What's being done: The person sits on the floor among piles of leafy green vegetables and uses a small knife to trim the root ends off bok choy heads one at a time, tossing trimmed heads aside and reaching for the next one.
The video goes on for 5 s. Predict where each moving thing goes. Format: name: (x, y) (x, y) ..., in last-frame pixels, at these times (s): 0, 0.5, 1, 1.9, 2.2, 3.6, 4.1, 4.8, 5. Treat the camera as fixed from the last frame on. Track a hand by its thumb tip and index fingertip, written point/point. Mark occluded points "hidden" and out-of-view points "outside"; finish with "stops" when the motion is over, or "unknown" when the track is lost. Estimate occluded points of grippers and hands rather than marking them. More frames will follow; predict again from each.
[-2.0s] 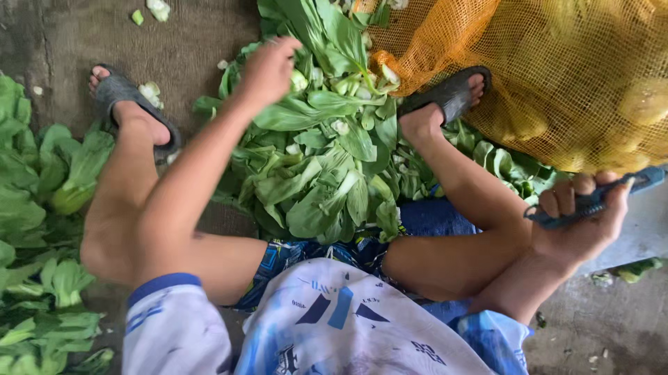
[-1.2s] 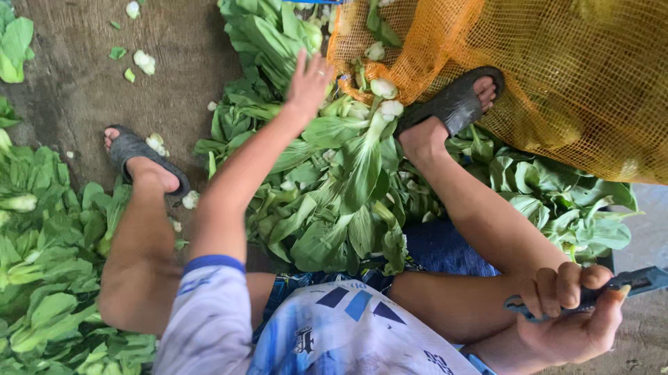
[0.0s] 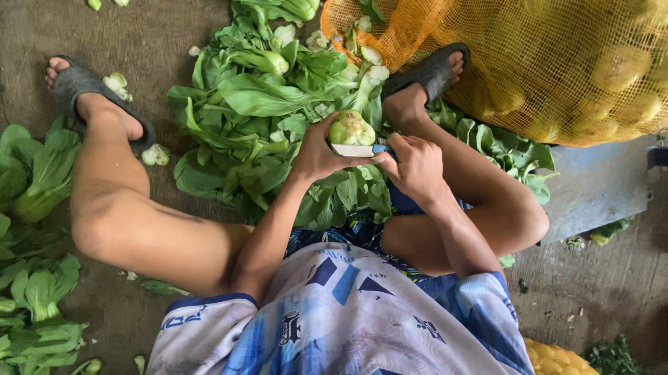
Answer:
blue utility knife: (374, 150) (386, 134) (366, 161) (397, 139) (523, 129) (382, 167) (351, 167) (383, 135) (408, 136)
bok choy head: (351, 131) (351, 139) (350, 143) (375, 150) (470, 159) (398, 191) (361, 189) (384, 153) (386, 173)
bok choy head: (284, 8) (284, 8) (284, 8) (284, 8) (284, 8) (330, 137) (329, 146) (337, 168) (335, 150)
left hand: (370, 161)/(357, 124) (365, 173)/(357, 129) (365, 174)/(355, 132) (342, 132)/(349, 129) (313, 128)/(301, 109) (342, 162)/(327, 119) (347, 172)/(323, 124) (348, 188)/(336, 142) (335, 160)/(333, 131)
right hand: (373, 157)/(396, 153) (387, 135)/(402, 132) (366, 167)/(388, 159) (370, 161)/(376, 126) (484, 171)/(475, 128) (366, 196)/(386, 161) (350, 194)/(358, 157) (370, 163)/(390, 135) (376, 188)/(375, 147)

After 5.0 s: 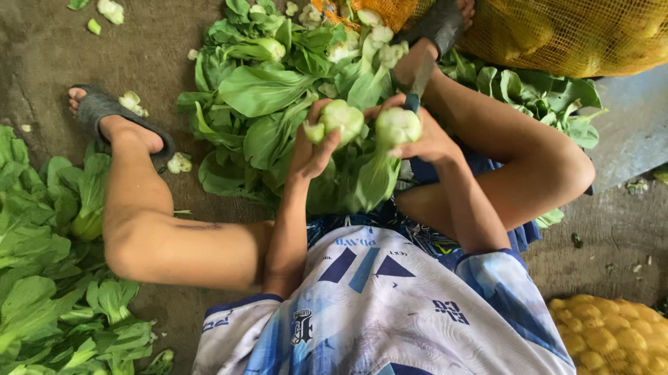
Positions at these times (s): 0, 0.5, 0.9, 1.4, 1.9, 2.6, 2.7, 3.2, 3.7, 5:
blue utility knife: (415, 94) (493, 30) (431, 24) (443, 30) (414, 68) (377, 96) (375, 98) (357, 118) (397, 95) (406, 107)
bok choy head: (392, 138) (448, 56) (391, 82) (231, 77) hidden hidden hidden hidden hidden hidden
bok choy head: (339, 123) (410, 33) (349, 58) (188, 78) hidden hidden hidden hidden hidden hidden
small bok choy head: (265, 49) (265, 49) (265, 49) (265, 49) (265, 49) (306, 59) (323, 77) (336, 105) (331, 126) (132, 19)
left hand: (342, 133)/(337, 104) (262, 65)/(292, 60) (351, 100)/(324, 35) (194, 88)/(206, 67) outside (318, 81)/(310, 52) (335, 95)/(327, 68) (345, 131)/(333, 91) (329, 138)/(339, 105) (126, 90)/(140, 56)
right hand: (389, 155)/(383, 113) (469, 46)/(442, 14) (407, 54)/(394, 27) (426, 33)/(421, 42) (409, 80)/(402, 73) (381, 101)/(385, 103) (378, 101)/(388, 106) (355, 128)/(381, 117) (396, 97)/(399, 112) (403, 116)/(391, 112)

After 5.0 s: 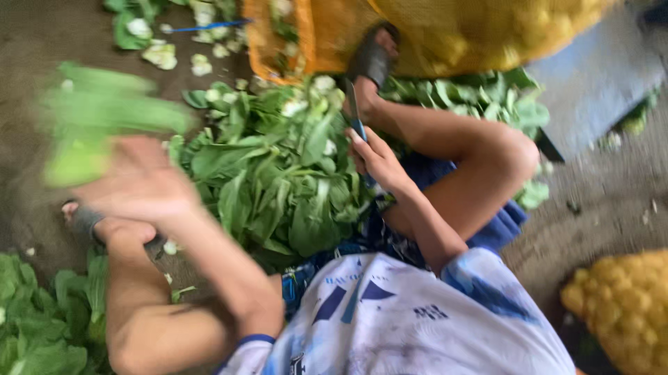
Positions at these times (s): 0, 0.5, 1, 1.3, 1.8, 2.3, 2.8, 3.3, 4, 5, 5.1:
blue utility knife: (358, 127) (320, 151) (276, 172) (120, 199) (44, 176) (41, 209) (53, 212) (54, 232) (46, 224) (56, 204) (56, 195)
left hand: (105, 186)/(113, 154) (289, 157)/(313, 148) (261, 166)/(276, 162) (100, 199)/(129, 187) outside/(42, 146) outside/(17, 170) outside/(27, 176) outside/(23, 206) (5, 213)/(37, 202) outside/(33, 177) (16, 181)/(54, 172)
right hand: (357, 136)/(347, 135) (330, 156)/(316, 159) (341, 172)/(332, 156) (360, 171)/(356, 150) (369, 115)/(382, 114) (360, 111)/(387, 111) (358, 106)/(380, 97) (226, 267)/(198, 254) (248, 205)/(229, 194) (241, 225)/(228, 207) (237, 223)/(227, 207)

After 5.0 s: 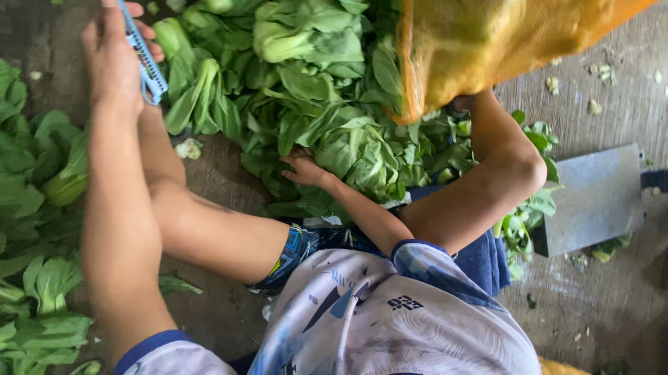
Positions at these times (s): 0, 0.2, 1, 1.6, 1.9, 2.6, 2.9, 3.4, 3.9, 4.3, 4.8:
blue utility knife: (141, 50) (149, 42) (345, 114) (359, 181) (387, 201) (428, 135) (372, 137) (360, 166) (355, 175) (374, 160) (353, 195)
large bok choy head: hidden hidden hidden (362, 92) (376, 92) (318, 113) (336, 131) (335, 149) (329, 166) (327, 201) (328, 194)
left hand: (104, 1)/(136, 14) (129, 5)/(159, 21) (313, 112)/(319, 128) (327, 199)/(312, 205) (380, 97)/(368, 70) (324, 131)/(312, 95) (345, 166)/(335, 107) (349, 174)/(326, 127) (343, 189)/(321, 146) (333, 217)/(328, 177) (334, 215)/(330, 174)
right hand: (272, 173)/(267, 151) (272, 169)/(270, 150) (350, 125)/(342, 121) (362, 192)/(368, 180) (392, 223)/(395, 212) (415, 150)/(407, 146) (361, 141)/(354, 143) (371, 153)/(378, 164) (370, 160)/(368, 169) (380, 157)/(384, 168) (366, 182)/(370, 193)

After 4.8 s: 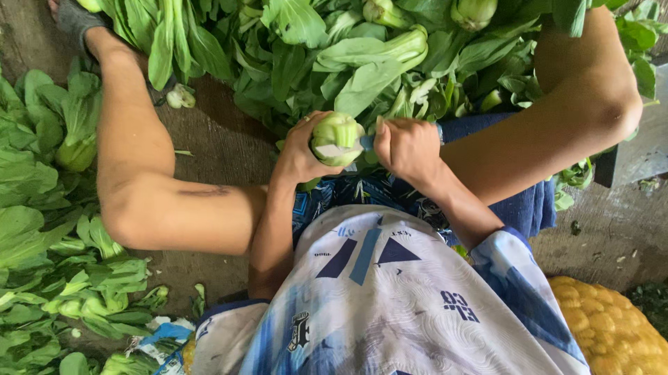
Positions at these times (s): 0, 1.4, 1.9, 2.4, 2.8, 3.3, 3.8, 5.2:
blue utility knife: (364, 143) (470, 3) (487, 34) (495, 111) (426, 102) (404, 108) (432, 86) (480, 66)
large bok choy head: (337, 140) (95, 53) hidden hidden hidden hidden hidden hidden
bok choy head: (388, 54) (388, 54) (388, 54) (395, 48) (387, 81) (370, 90) (379, 126) (430, 110)
left hand: (344, 167)/(336, 116) outside/(9, 64) unknown
right hand: (380, 126)/(387, 138) (440, 3)/(429, 5) (473, 28)/(458, 35) (479, 109)/(464, 103) (427, 106)/(438, 104) (401, 113)/(424, 103) (434, 83)/(441, 99) (464, 116)/(437, 75)

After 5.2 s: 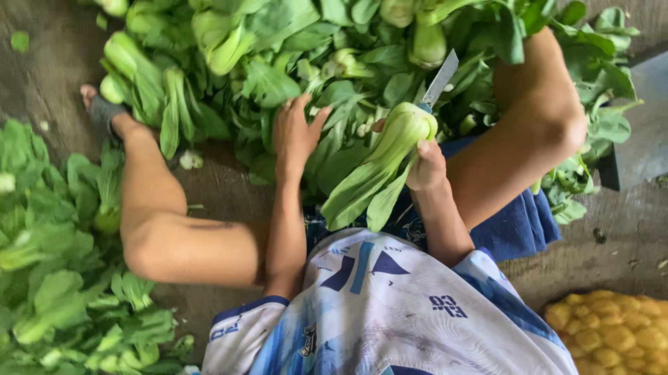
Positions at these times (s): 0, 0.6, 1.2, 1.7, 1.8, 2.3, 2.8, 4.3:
blue utility knife: (428, 102) (468, 112) (357, 144) (388, 123) (398, 117) (434, 48) (446, 27) (416, 94)
bok choy head: (391, 146) (426, 152) (358, 165) (377, 140) (385, 148) (412, 107) (263, 95) hidden
small bok choy head: (350, 64) (337, 90) (326, 133) (318, 148) (319, 129) (378, 96) (250, 86) hidden
leafy bok choy head: (238, 44) (238, 44) (238, 44) (238, 44) (238, 44) (238, 44) (238, 44) (258, 49)
left hand: (333, 109)/(313, 99) (339, 109)/(322, 73) (353, 157)/(324, 114) (336, 175)/(323, 125) (321, 147)/(319, 107) (315, 90)/(287, 70) (208, 91)/(236, 56) (265, 73)/(226, 47)
right hand: (420, 147)/(396, 114) (441, 177)/(436, 118) (352, 174)/(357, 135) (365, 162)/(375, 120) (371, 174)/(372, 129) (431, 94)/(408, 63) outside/(426, 14) (411, 90)/(397, 95)

